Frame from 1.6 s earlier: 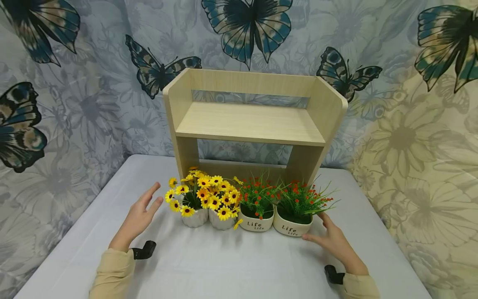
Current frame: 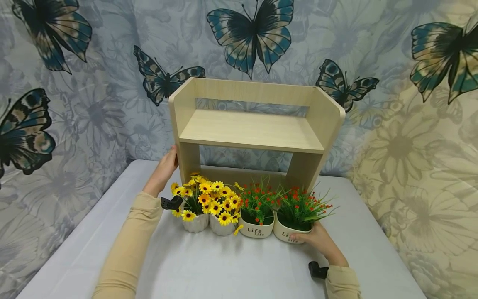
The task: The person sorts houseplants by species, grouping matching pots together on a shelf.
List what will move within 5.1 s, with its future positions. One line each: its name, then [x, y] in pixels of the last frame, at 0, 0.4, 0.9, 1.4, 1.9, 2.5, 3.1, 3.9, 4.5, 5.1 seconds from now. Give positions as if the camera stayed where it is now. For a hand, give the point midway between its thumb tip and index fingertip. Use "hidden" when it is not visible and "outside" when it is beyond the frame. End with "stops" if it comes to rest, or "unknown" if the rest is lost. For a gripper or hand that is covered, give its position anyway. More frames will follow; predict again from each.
red-flowered grass plant in cream Life pot: [296, 218] [295, 219] [304, 215] [308, 187] [283, 146] [241, 114] [223, 102] [213, 105] stops
right hand: [304, 221] [304, 222] [313, 219] [316, 189] [289, 148] [248, 117] [232, 104] [221, 108] [226, 107] [234, 110]

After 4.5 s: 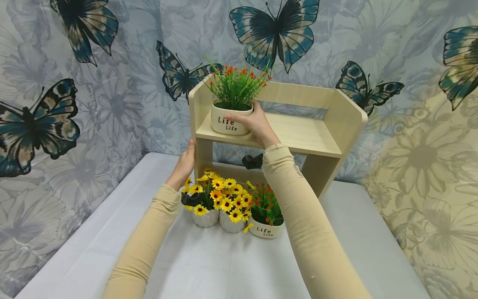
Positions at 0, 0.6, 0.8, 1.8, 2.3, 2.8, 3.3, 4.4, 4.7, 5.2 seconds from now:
right hand: [245, 105] [252, 108] [259, 111] [287, 161] [299, 195] [300, 222] [297, 219] [286, 214] [283, 215] [280, 216]

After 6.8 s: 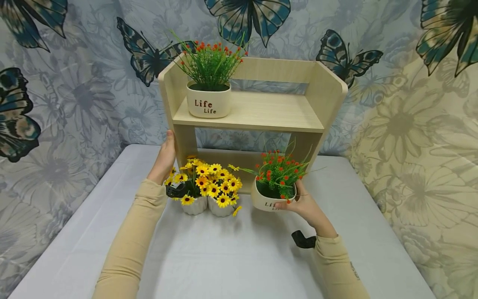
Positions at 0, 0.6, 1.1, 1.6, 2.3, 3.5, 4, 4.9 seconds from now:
red-flowered grass plant in cream Life pot: [276, 185] [280, 171] [284, 147] [296, 108] [289, 90] [284, 91] stops
right hand: [287, 192] [292, 180] [297, 153] [308, 113] [301, 94] [299, 92] [299, 92] [316, 104]

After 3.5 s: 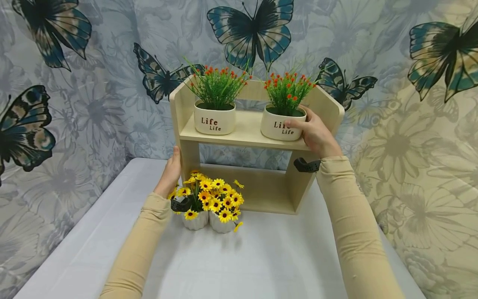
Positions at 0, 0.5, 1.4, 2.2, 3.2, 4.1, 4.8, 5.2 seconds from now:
right hand: [299, 111] [299, 111] [315, 122] [296, 168] [245, 215] [226, 212] stops

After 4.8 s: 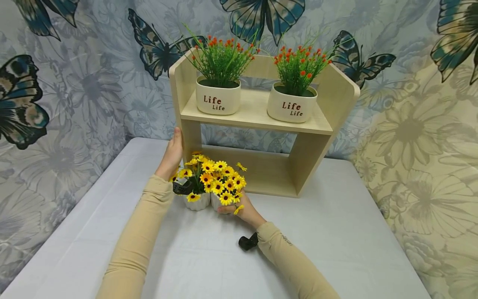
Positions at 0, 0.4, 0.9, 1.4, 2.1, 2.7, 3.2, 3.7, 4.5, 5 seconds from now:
yellow daisies in white ribbed pot: [226, 189] [227, 189] [232, 188] [243, 172] [235, 163] [232, 163] stops
right hand: [226, 196] [228, 195] [231, 196] [242, 181] [240, 169] [238, 168] [235, 167] [242, 170] [254, 177] [243, 190]

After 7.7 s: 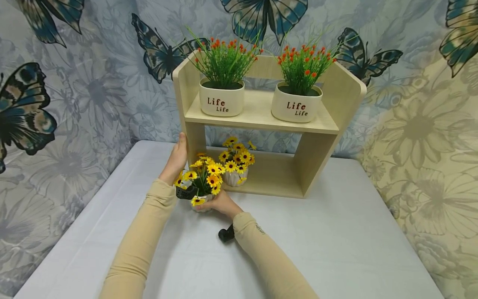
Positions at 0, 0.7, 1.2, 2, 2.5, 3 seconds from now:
yellow daisies in white ribbed pot: [202, 185] [203, 188] [211, 190] [248, 184] [270, 174] [280, 169]
right hand: [203, 194] [206, 200] [213, 202] [248, 196] [271, 184] [280, 179]

